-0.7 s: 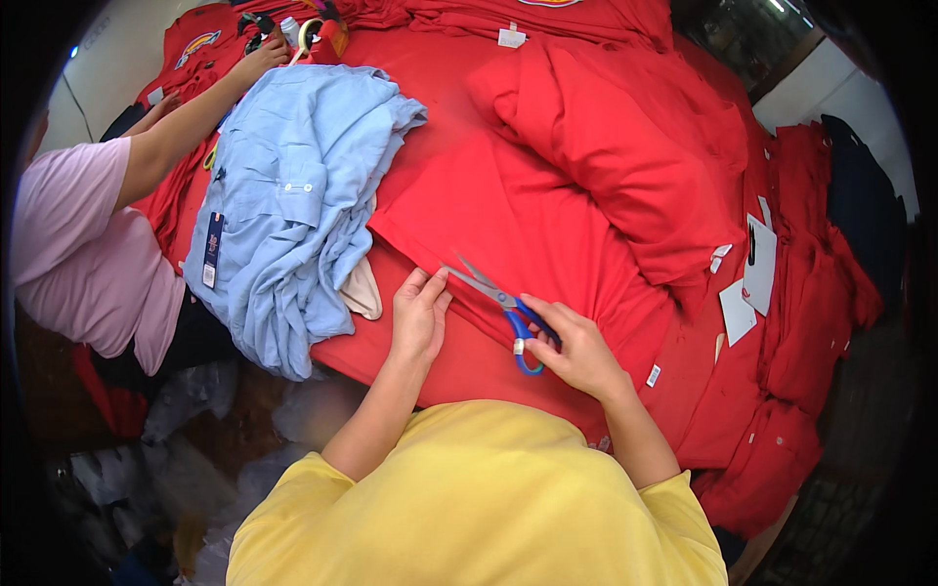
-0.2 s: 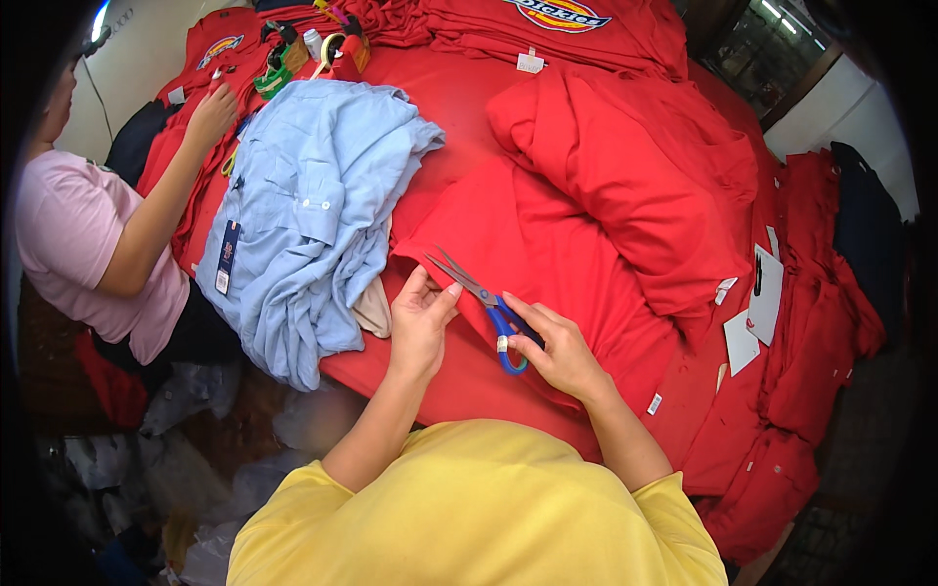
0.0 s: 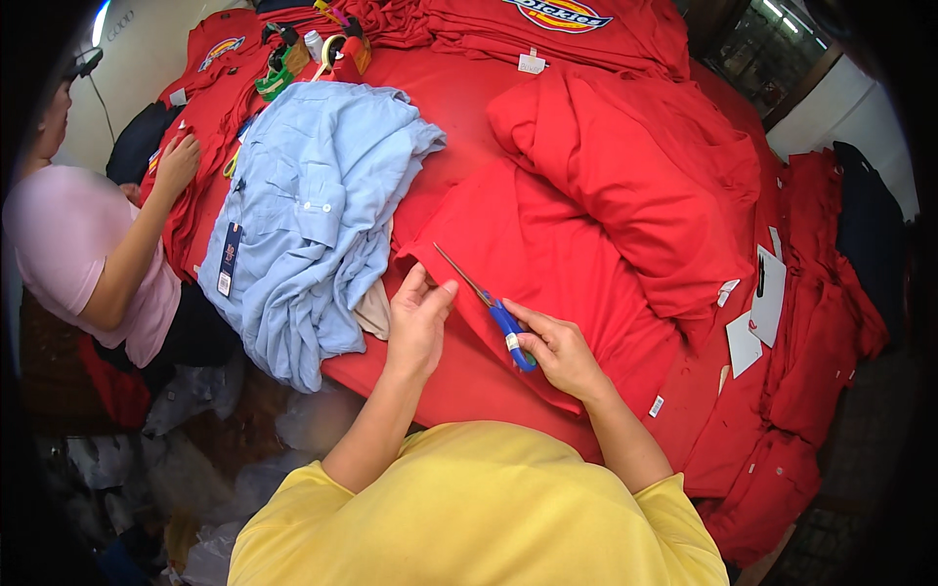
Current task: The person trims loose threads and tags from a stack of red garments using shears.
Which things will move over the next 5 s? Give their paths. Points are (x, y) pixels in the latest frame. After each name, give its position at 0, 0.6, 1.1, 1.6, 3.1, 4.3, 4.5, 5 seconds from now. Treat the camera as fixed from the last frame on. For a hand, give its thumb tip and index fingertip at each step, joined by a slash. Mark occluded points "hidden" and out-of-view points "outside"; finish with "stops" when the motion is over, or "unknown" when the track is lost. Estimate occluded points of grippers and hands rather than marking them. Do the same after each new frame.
blue-handled scissors: (491, 303) (487, 296) (489, 295) (511, 288) (740, 229) (693, 422) (714, 379) (775, 334)
red T-shirt with barcode tag: (535, 274) (540, 270) (542, 268) (546, 265) (565, 305) stops
folded bundle of red shirts: (633, 179) (633, 179) (633, 179) (633, 179) (641, 195) stops
white paper sheet: (743, 344) (743, 344) (743, 344) (743, 344) (743, 344) (698, 409) (723, 379) (774, 337)
left hand: (448, 280)/(445, 254) (431, 259)/(431, 229) (454, 276)/(447, 232) (445, 272)/(439, 253) (528, 88)/(515, 86) (624, 487)/(655, 449) (593, 510)/(629, 491) (567, 386)/(581, 374)
right hand: (515, 340)/(508, 297) (506, 335)/(505, 285) (510, 335)/(506, 289) (531, 334)/(528, 290) (716, 242)/(743, 234) (675, 444)/(697, 426) (702, 401)/(725, 388) (754, 345)/(773, 340)

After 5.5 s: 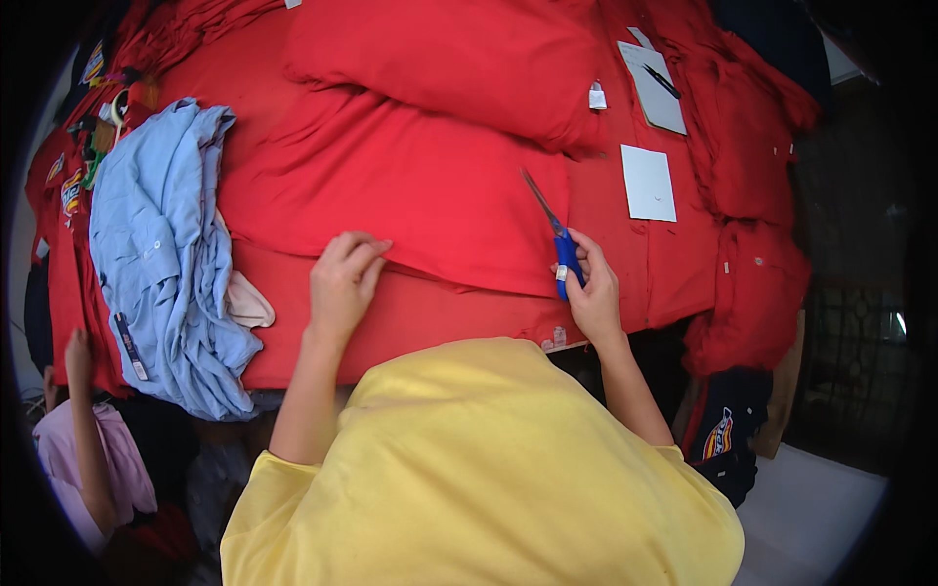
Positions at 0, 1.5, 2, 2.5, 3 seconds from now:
blue-handled scissors: (561, 234) (621, 170) (596, 347) (491, 229) (449, 211)
red T-shirt with barcode tag: (403, 190) (397, 185) (386, 169) (393, 165) (393, 161)
left hand: (379, 261)/(383, 244) (373, 127)/(341, 85) (371, 98)/(340, 67) (356, 148)/(344, 163) (350, 189)/(340, 197)
right hand: (574, 262)/(579, 228) (603, 198)/(627, 169) (605, 370)/(613, 341) (496, 276)/(504, 228) (455, 252)/(457, 213)

